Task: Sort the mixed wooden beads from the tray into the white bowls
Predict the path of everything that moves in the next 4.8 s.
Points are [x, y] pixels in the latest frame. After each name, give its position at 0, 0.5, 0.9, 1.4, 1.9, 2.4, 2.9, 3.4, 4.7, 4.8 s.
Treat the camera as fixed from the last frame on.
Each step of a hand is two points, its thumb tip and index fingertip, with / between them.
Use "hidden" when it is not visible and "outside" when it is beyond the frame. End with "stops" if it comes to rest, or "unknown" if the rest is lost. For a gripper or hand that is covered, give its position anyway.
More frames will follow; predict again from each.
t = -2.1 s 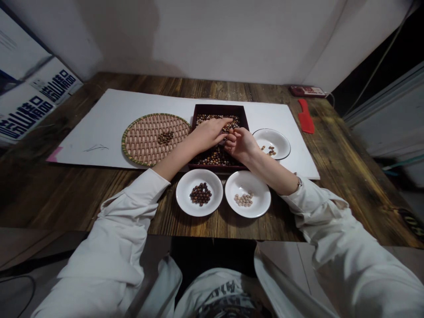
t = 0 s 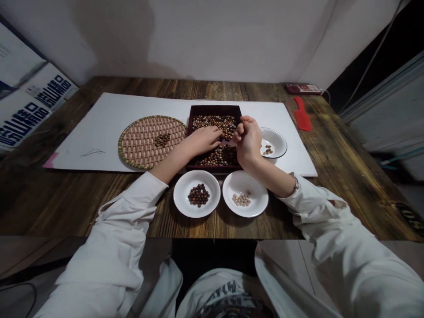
right hand: [245, 115]/[243, 120] [243, 119]/[246, 120] [247, 119]/[248, 120] [245, 121]/[248, 122] [249, 119]/[247, 122] [249, 121]/[250, 125] [246, 117]/[246, 125] [236, 122]/[240, 128] [219, 137]/[216, 130] [220, 137]/[217, 130]

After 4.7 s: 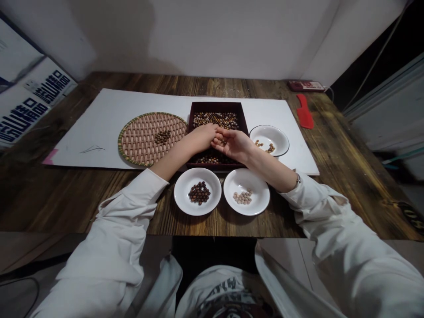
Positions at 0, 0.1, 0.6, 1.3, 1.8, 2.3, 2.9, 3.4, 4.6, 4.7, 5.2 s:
right hand: [221, 135]/[218, 127] [221, 135]/[218, 127] [221, 138]/[219, 129] [223, 141]/[222, 127] [221, 139]/[223, 126] [222, 130]/[225, 127] [220, 130]/[223, 129] [220, 129]/[225, 130] [217, 129]/[226, 130] stops

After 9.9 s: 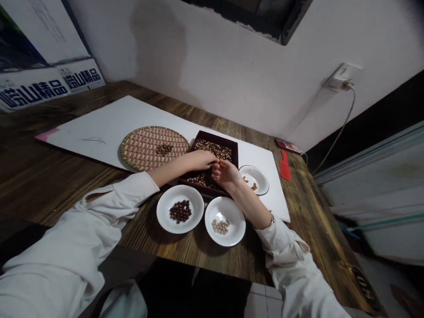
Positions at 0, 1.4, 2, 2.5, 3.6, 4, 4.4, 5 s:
left hand: [212, 165]/[212, 167] [215, 157]/[220, 159] [219, 159]/[222, 159] [218, 162]/[219, 161] [212, 150]/[217, 152] [205, 142]/[209, 145] [201, 143]/[202, 142] [197, 140]/[199, 137]

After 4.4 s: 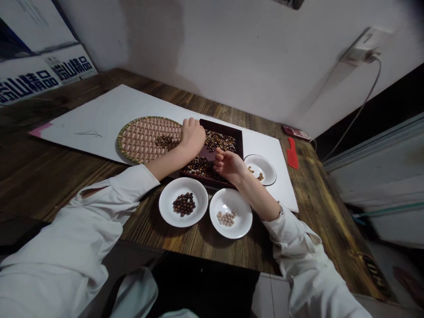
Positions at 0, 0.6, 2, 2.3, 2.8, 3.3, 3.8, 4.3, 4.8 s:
left hand: [203, 132]/[204, 131] [198, 129]/[201, 126] [197, 132]/[197, 130] [200, 132]/[199, 130] [201, 133]/[199, 130] [199, 133]/[198, 133] [201, 138]/[203, 133] stops
right hand: [219, 153]/[219, 149] [219, 154]/[219, 149] [219, 154]/[219, 149] [219, 154]/[218, 150] [218, 154]/[219, 149] [219, 155]/[218, 149] [222, 165]/[218, 149] [219, 165]/[215, 146] [215, 159]/[207, 145]

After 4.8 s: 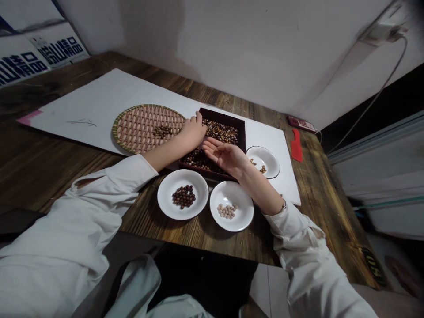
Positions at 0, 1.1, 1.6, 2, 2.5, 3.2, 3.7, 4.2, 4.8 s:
small dark brown wooden bead: hidden hidden hidden [210, 141] [206, 145] [197, 157] [189, 180] [186, 189] hidden
right hand: [216, 151]/[208, 135] [217, 146]/[214, 135] [218, 136]/[228, 150] [215, 140]/[216, 143] [205, 139]/[205, 153] [196, 157]/[198, 156] [188, 183]/[189, 182] [187, 193]/[185, 190] [188, 173]/[187, 182]

